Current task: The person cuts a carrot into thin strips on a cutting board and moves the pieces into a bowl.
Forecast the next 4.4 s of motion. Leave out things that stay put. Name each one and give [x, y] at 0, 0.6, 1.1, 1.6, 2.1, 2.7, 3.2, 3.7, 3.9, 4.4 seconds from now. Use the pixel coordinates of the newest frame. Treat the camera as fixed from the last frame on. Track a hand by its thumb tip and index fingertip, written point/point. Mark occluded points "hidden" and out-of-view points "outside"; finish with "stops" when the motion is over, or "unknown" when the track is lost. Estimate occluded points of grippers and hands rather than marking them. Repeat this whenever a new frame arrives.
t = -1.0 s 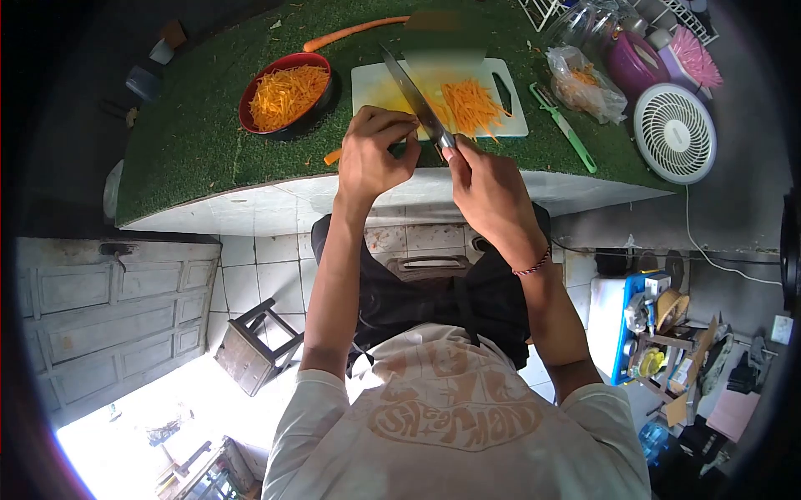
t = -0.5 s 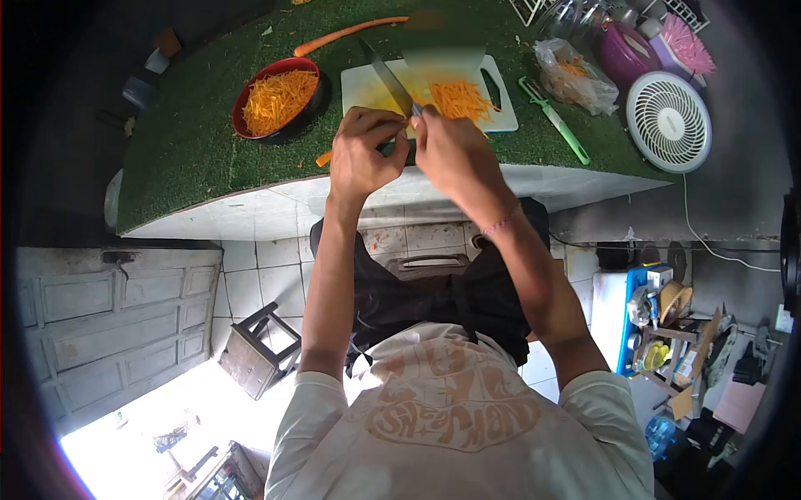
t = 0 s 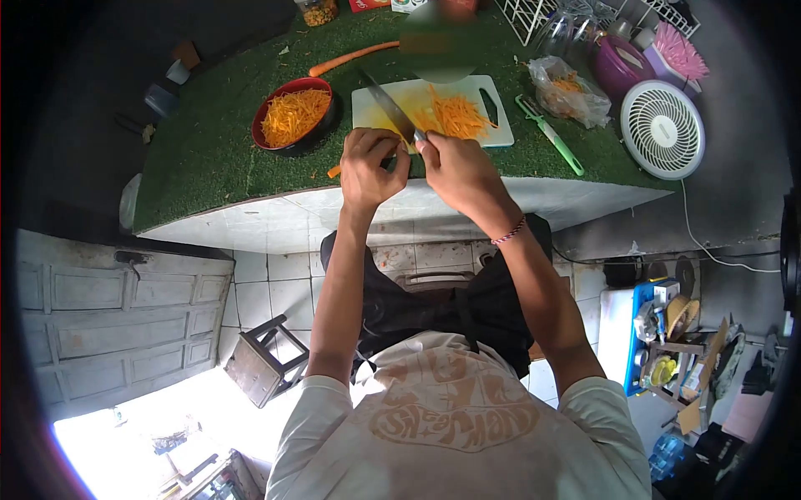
large kitchen knife: [405, 126] [434, 103] [448, 115] [447, 124] [450, 126] [485, 129] [426, 164] [427, 159] stops
small carrot slice: [405, 145] [405, 135] [443, 135] hidden hidden hidden hidden hidden hidden hidden
short carrot piece: [335, 171] [335, 171] [335, 171] [335, 171] [335, 171] [339, 171] [342, 172] [360, 155] [391, 134] [382, 146]
left hand: [399, 147]/[399, 143] [403, 142]/[401, 112] [448, 138]/[442, 111] [463, 137]/[453, 102] [462, 140]/[450, 102] [363, 137]/[357, 119] [340, 179]/[334, 167] [359, 157]/[353, 153] [395, 132]/[378, 141] [383, 148]/[379, 135]
right hand: [420, 144]/[427, 153] [455, 142]/[461, 121] [469, 163]/[478, 140] [460, 164]/[471, 151] [465, 168]/[471, 141] [508, 179]/[503, 169] [450, 215]/[457, 196] [450, 205]/[452, 197] [452, 196]/[454, 191] [447, 190]/[449, 192]

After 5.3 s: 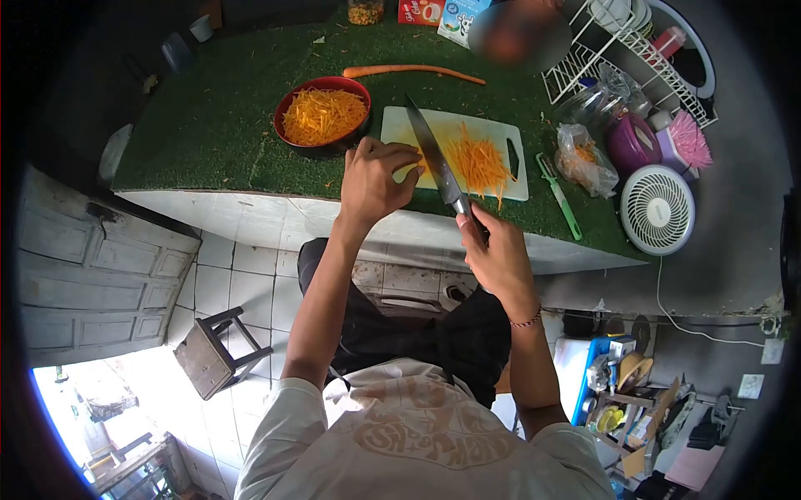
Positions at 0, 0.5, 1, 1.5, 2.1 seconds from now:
large kitchen knife: [446, 179] [442, 180] [434, 158] [435, 167] [434, 153]
right hand: [459, 219]/[462, 221] [457, 224]/[463, 219] [442, 190]/[450, 192] [446, 205]/[454, 212] [444, 178]/[450, 187]

